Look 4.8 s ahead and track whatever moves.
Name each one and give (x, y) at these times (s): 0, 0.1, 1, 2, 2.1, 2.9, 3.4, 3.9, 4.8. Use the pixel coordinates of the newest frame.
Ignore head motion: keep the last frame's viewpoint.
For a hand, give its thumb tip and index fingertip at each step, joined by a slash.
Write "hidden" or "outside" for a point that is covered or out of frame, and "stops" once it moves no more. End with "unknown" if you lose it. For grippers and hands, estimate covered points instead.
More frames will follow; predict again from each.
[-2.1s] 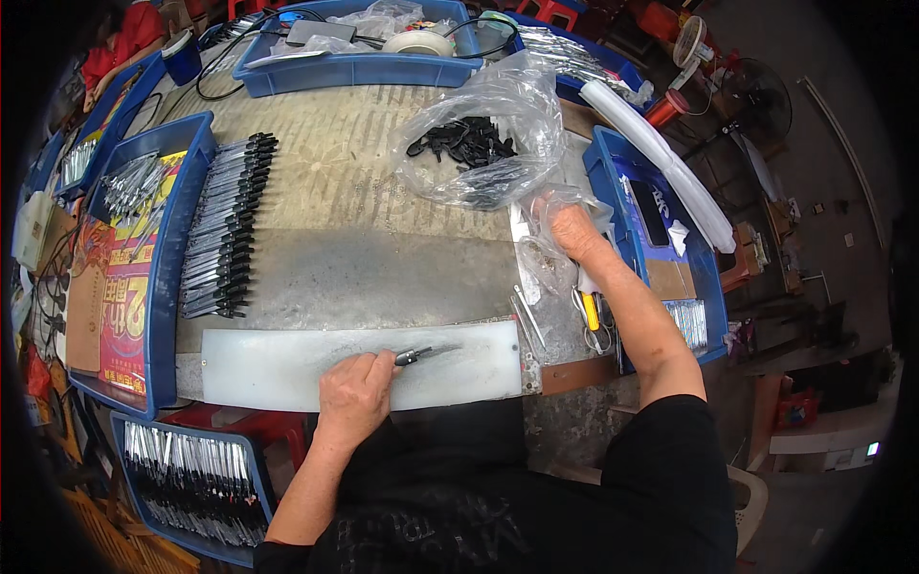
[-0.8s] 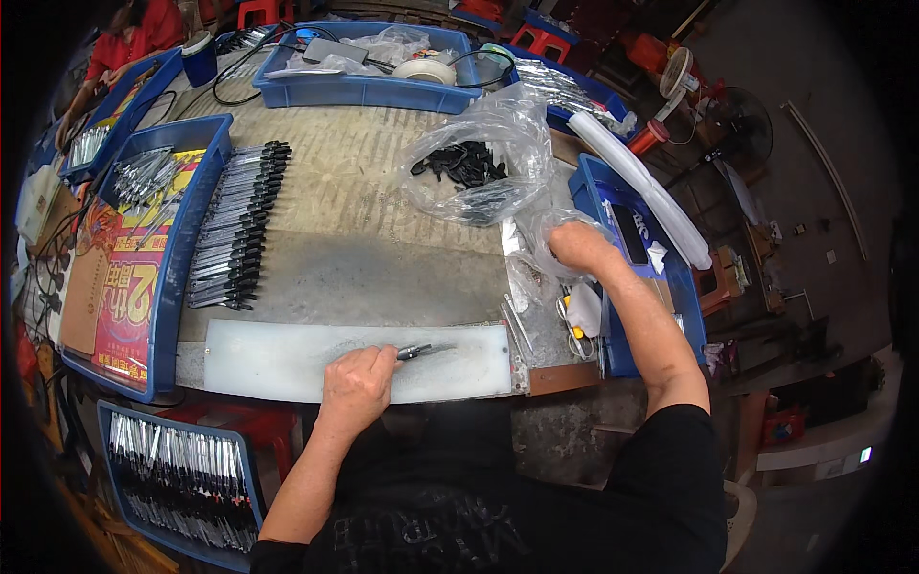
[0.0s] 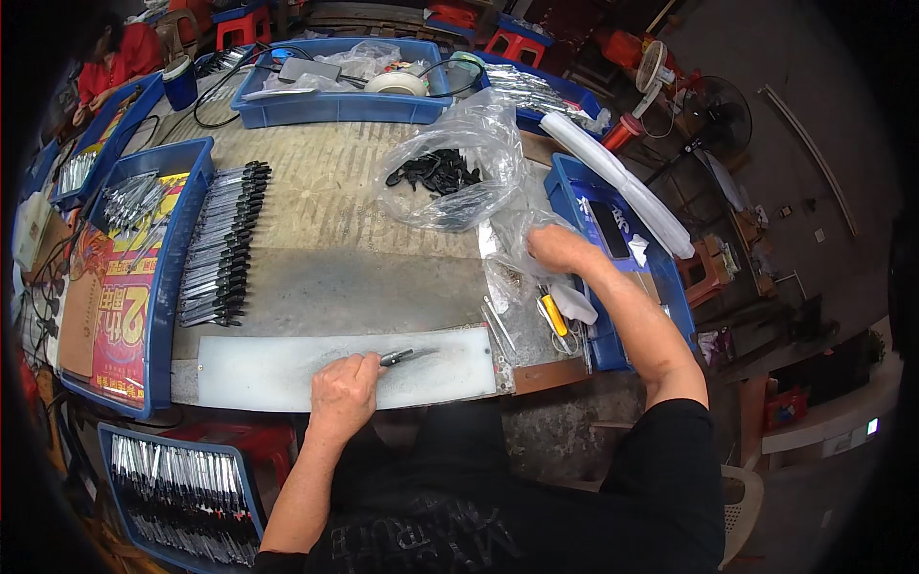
right hand: (536, 247)/(537, 248) (540, 249)/(540, 250) (425, 254)/(429, 252) (430, 247)/(429, 239) (432, 247)/(427, 237) (447, 232)/(443, 215) (446, 242)/(448, 238) (440, 264)/(441, 259) (408, 361)/(401, 342)

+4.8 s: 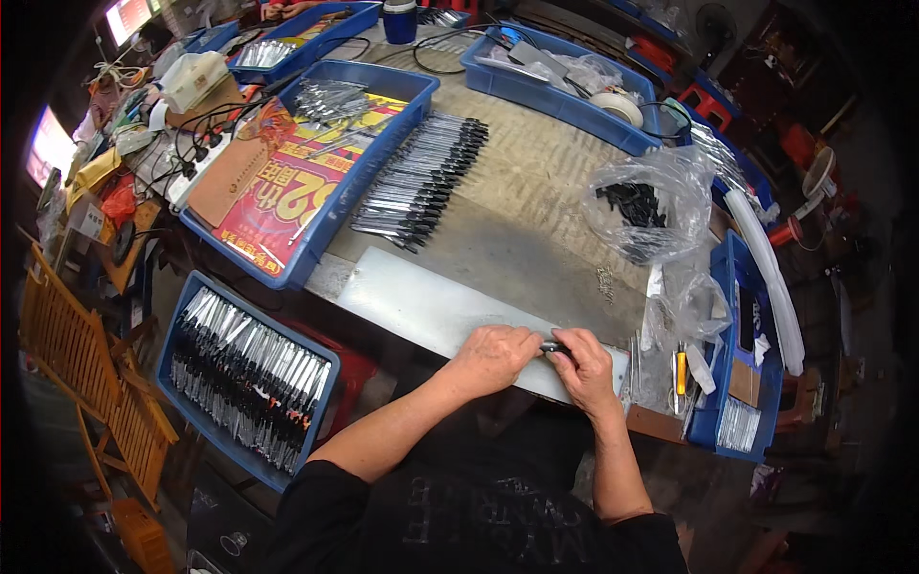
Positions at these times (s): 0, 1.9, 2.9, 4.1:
clear pens with black tips: (549, 346) (431, 186) hidden hidden
left hand: (533, 350)/(531, 343) (427, 192)/(431, 181) (329, 168)/(322, 162) (502, 336)/(500, 330)
right hand: (552, 352)/(557, 334) (563, 339)/(563, 332) (568, 337)/(568, 331) (532, 367)/(530, 358)

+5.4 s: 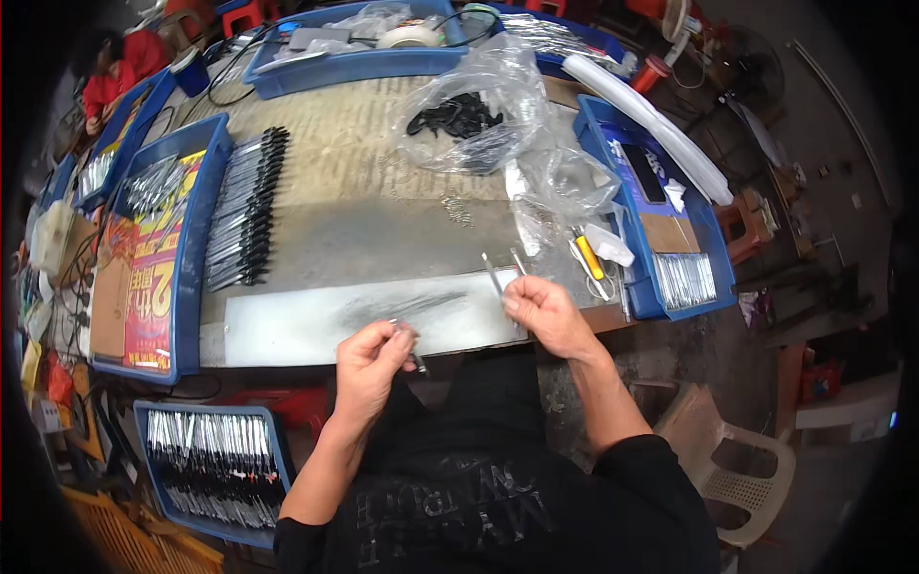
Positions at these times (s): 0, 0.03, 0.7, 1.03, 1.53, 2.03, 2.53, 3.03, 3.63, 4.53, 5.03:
clear pen barrel: (409, 349) (412, 346) (427, 344) (426, 338) (428, 341) (429, 342) (429, 342) (441, 364) (448, 340) (426, 290) (418, 287)
clear pen barrel: (498, 288) (490, 293) (435, 340) (430, 336) (433, 339) (435, 341) (435, 341) hidden hidden hidden hidden
left hand: (402, 331)/(409, 334) (405, 332)/(412, 333) (424, 331)/(433, 324) (425, 327)/(433, 320) (428, 330)/(436, 323) (432, 334)/(438, 330) (433, 333)/(438, 340) (451, 362)/(448, 359) (450, 344)/(446, 338) (428, 294)/(422, 285) (414, 293)/(409, 288)
right hand: (506, 298)/(505, 306) (498, 307)/(496, 316) (442, 349)/(439, 349) (439, 347)/(437, 345) (440, 346)/(438, 348) (437, 348)/(438, 355) (436, 350)/(439, 355) (452, 343)/(455, 338) (452, 328)/(459, 327) (435, 273)/(441, 286) (448, 122)/(452, 117)

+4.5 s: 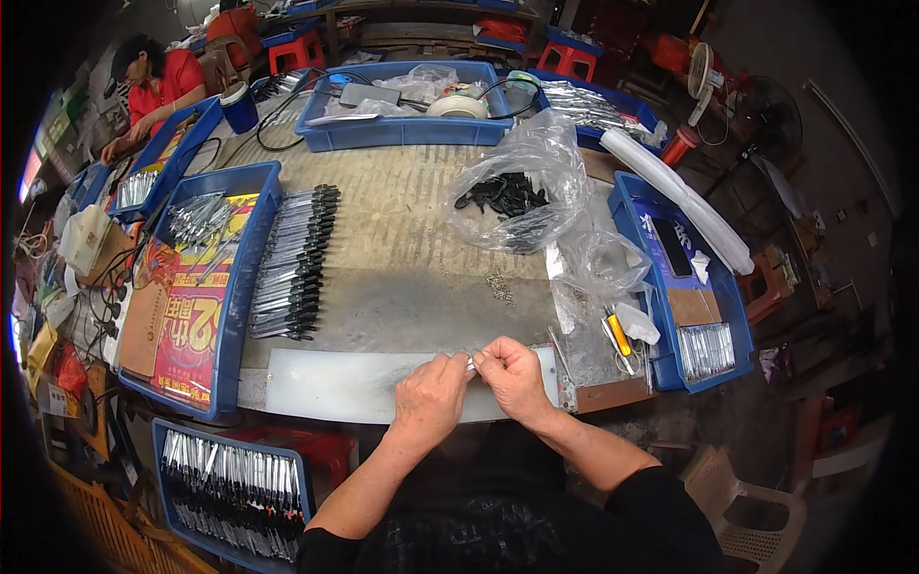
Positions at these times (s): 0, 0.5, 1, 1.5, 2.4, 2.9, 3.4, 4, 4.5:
clear pen barrel: (467, 367) (457, 363) (458, 364) (443, 372) (454, 401) (462, 415) (468, 424) (473, 427) (477, 431)
black pen tips: hidden hidden (485, 201) (476, 251) (483, 392) (476, 412) (476, 423) (481, 425) (485, 429)
left hand: (468, 371)/(463, 363) (453, 368)/(450, 363) (454, 368)/(450, 361) (441, 370)/(437, 365) (449, 404)/(445, 400) (458, 420)/(453, 408) (465, 426)/(459, 416) (466, 432)/(463, 423) (472, 435)/(467, 424)
right hand: (476, 353)/(480, 364) (490, 200)/(494, 196) (487, 206)/(490, 199) (487, 258)/(485, 242) (491, 400)/(487, 383) (487, 416)/(484, 402) (487, 431)/(485, 415) (484, 434)/(489, 418) (487, 439)/(490, 422)

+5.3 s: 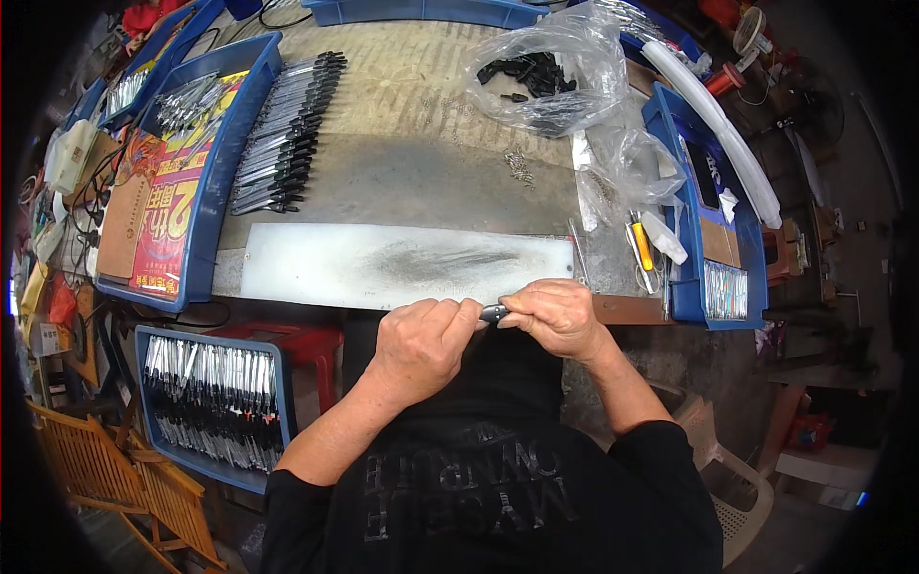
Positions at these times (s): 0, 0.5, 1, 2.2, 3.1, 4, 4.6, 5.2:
clear pen barrel: (480, 316) (480, 315) (481, 312) (477, 306) (478, 298) (475, 268) stops
black pen tips: (492, 313) (492, 310) (492, 308) (488, 303) (488, 297) (487, 265) stops
left hand: (477, 322)/(469, 308) (475, 320)/(471, 305) (474, 315)/(472, 303) (471, 310)/(466, 299) (467, 305)/(465, 292) (464, 275)/(460, 265) stops
right hand: (498, 325)/(505, 305) (500, 319)/(507, 299) (497, 319)/(504, 300) (494, 311)/(499, 294) (494, 305)/(496, 285) (541, 236)/(540, 220) (546, 190)/(545, 184) (540, 190)/(540, 189)

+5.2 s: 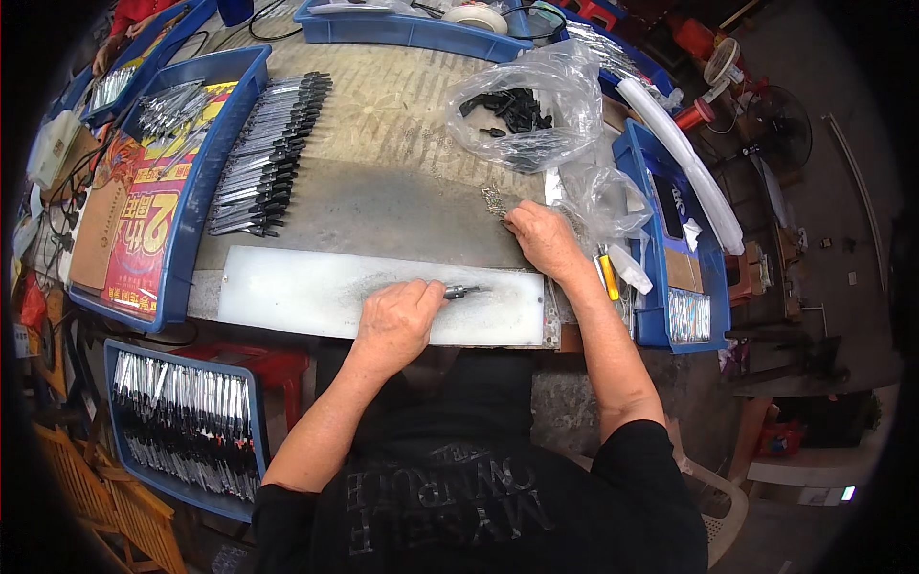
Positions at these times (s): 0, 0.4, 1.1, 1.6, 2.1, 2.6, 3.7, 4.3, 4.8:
right hand: (514, 223)/(515, 222) (511, 232)/(514, 231) (470, 285)/(477, 285) (469, 288)/(476, 282) (481, 274)/(485, 266) (508, 217)/(516, 219) (488, 276)/(496, 276) (471, 293)/(480, 290) (466, 292)/(479, 286)

